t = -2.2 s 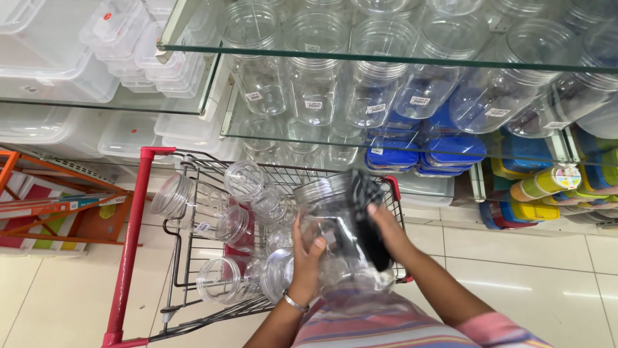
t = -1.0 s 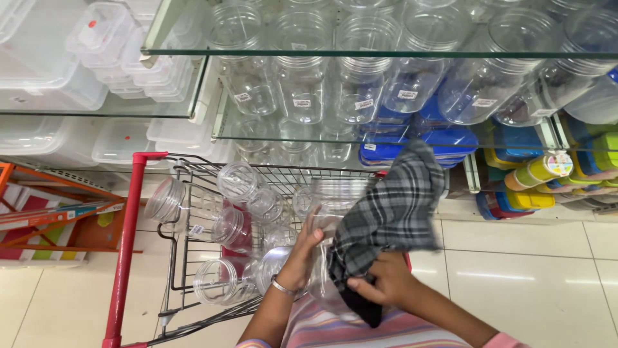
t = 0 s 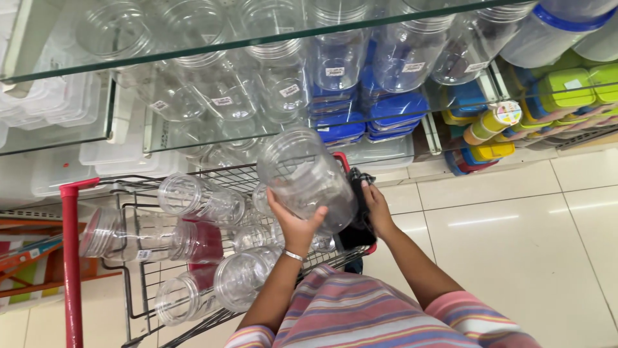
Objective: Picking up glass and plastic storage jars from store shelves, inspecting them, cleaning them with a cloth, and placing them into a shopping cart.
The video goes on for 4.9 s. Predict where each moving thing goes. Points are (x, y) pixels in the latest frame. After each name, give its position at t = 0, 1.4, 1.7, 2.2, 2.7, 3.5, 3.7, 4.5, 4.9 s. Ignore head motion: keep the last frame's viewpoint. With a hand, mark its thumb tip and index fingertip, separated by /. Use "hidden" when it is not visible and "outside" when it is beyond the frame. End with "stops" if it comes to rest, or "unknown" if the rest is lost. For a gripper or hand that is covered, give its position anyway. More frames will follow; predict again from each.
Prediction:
large clear plastic jar: (307, 180) outside outside outside outside stops
dark plaid cloth: (357, 213) (321, 195) (321, 195) (321, 195) (321, 195) (321, 195) (321, 195) (330, 202) (350, 184)
clear plastic jar: hidden hidden hidden hidden hidden (333, 269) (334, 269) (329, 243) (311, 216)
left hand: (326, 211)/(270, 187) (102, 52)/(39, 19) (95, 26)/(46, 6) (106, 44)/(57, 9) (232, 126)/(225, 113) (336, 241)/(337, 232) (340, 245)/(334, 235) (348, 259)/(330, 231) (314, 213)/(302, 184)
right hand: (364, 185)/(354, 191) (114, 49)/outside (135, 23)/outside (141, 31)/outside (266, 149)/(258, 144) (340, 248)/(336, 244) (343, 247)/(342, 247) (355, 207)/(354, 203) (382, 173)/(376, 169)

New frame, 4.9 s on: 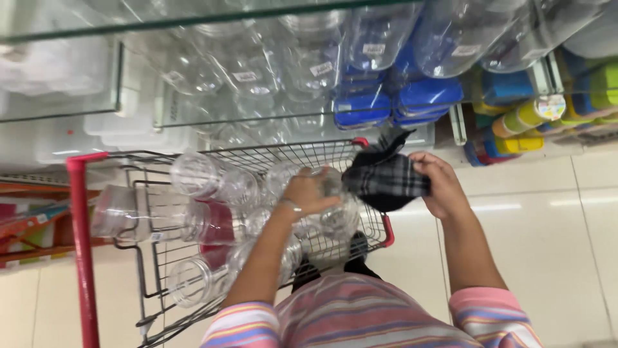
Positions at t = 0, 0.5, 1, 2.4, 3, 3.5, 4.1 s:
dark plaid cloth: (384, 177) (341, 248) (345, 238) (345, 242) (361, 261) (368, 250) (351, 256)
clear plastic jar: (334, 204) (304, 237) (293, 230) (313, 231) (326, 245) (320, 243) (283, 212)
left hand: (339, 202)/(326, 169) (290, 203)/(296, 191) (298, 198)/(292, 188) (316, 225)/(291, 185) (336, 251)/(305, 189) (323, 254)/(292, 199) (285, 220)/(234, 205)
right hand: (418, 166)/(412, 162) (313, 244)/(302, 204) (291, 263)/(305, 210) (333, 209)/(319, 197) (330, 224)/(318, 205) (328, 183)/(305, 186) (333, 187)/(318, 196)

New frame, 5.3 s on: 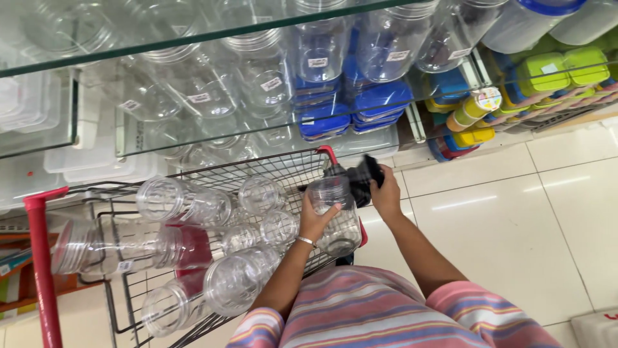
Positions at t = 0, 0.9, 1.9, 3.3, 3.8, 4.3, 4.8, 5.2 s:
clear plastic jar: (333, 214) (136, 204) hidden hidden hidden hidden hidden hidden
clear plastic jar: hidden outside outside outside outside (61, 3) outside outside
left hand: (340, 206)/(314, 185) (295, 189)/(164, 143) (49, 86)/outside (130, 34)/outside outside (166, 96)/(93, 67) (134, 32)/outside (125, 16)/outside
right hand: (370, 180)/(377, 165) (279, 204)/(301, 134) (56, 101)/outside (192, 31)/outside outside (179, 82)/(200, 23) (160, 24)/outside (166, 34)/outside

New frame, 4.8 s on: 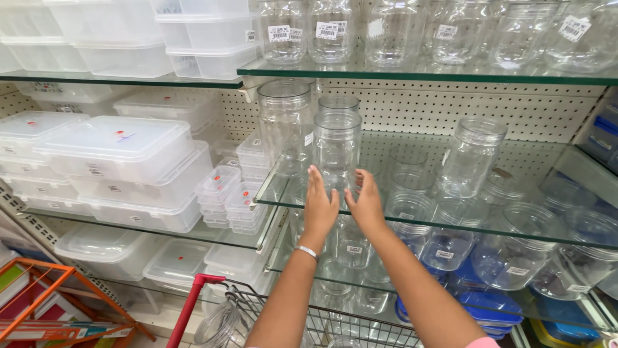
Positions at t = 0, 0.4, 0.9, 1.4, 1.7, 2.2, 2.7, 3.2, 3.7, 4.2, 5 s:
clear plastic jar: (337, 151) (332, 143) (333, 139) hidden hidden hidden hidden hidden hidden hidden hidden
clear plastic jar with price label: (278, 314) (278, 314) (278, 314) (278, 314) (278, 314) (281, 296) (380, 330) outside outside outside outside
left hand: (334, 190)/(312, 166) (328, 181)/(308, 157) (324, 179)/(313, 160) (310, 264)/(310, 249) (272, 320)/(262, 304) (279, 311)/(269, 294) outside/(364, 305) outside outside/(363, 345) outside/(360, 339) outside/(384, 347)
right hand: (346, 190)/(360, 168) (341, 195)/(350, 164) (338, 196)/(348, 162) (346, 276)/(339, 271) (298, 332)/(303, 310) (288, 327)/(294, 288) (433, 337)/(428, 318) outside outside outside (426, 338)/(415, 346)

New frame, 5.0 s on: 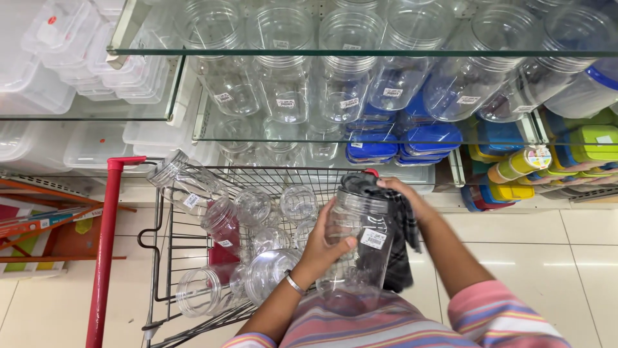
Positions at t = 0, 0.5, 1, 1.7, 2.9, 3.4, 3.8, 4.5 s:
dark plaid cloth: (396, 227) (347, 247) (359, 214) (379, 229) (398, 223) (386, 217) stops
clear plastic jar with price label: (355, 248) (330, 229) (341, 235) (340, 232) (373, 201) (377, 189) (349, 93) outside
left hand: (355, 242)/(337, 201) (322, 224)/(300, 200) (301, 213)/(312, 201) (297, 218)/(320, 198) (375, 229)/(333, 204) (382, 215)/(332, 189) (328, 157)/(279, 116) (247, 16)/outside
right hand: (378, 183)/(368, 190) (332, 269)/(332, 237) (354, 199)/(355, 174) (354, 224)/(347, 204) (412, 219)/(409, 219) (371, 248)/(397, 201) (331, 161)/(363, 100) (260, 25)/outside

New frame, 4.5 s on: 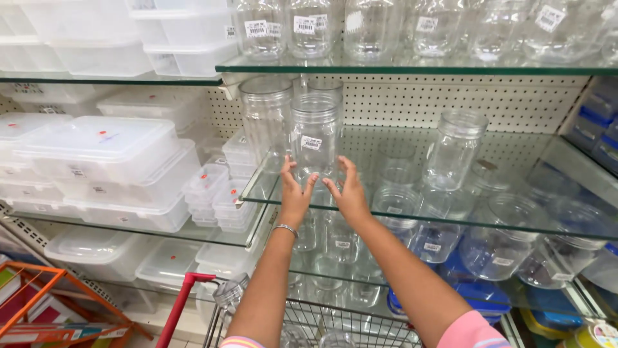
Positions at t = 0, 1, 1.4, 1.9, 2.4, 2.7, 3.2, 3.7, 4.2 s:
clear plastic jar with price label: (316, 137) (316, 127) (316, 125) (320, 127) hidden hidden hidden hidden hidden
clear plastic jar with price label: outside outside outside outside outside outside outside (393, 298) (395, 333)
left hand: (316, 175)/(291, 158) (315, 179)/(305, 161) (317, 184)/(308, 159) (315, 194)/(310, 173) outside/(333, 340) outside outside outside/(384, 322) (354, 337)/(354, 342)
right hand: (324, 181)/(342, 157) (323, 193)/(329, 163) (322, 191)/(326, 163) (332, 198)/(321, 188) outside/(360, 341) outside outside outside outside

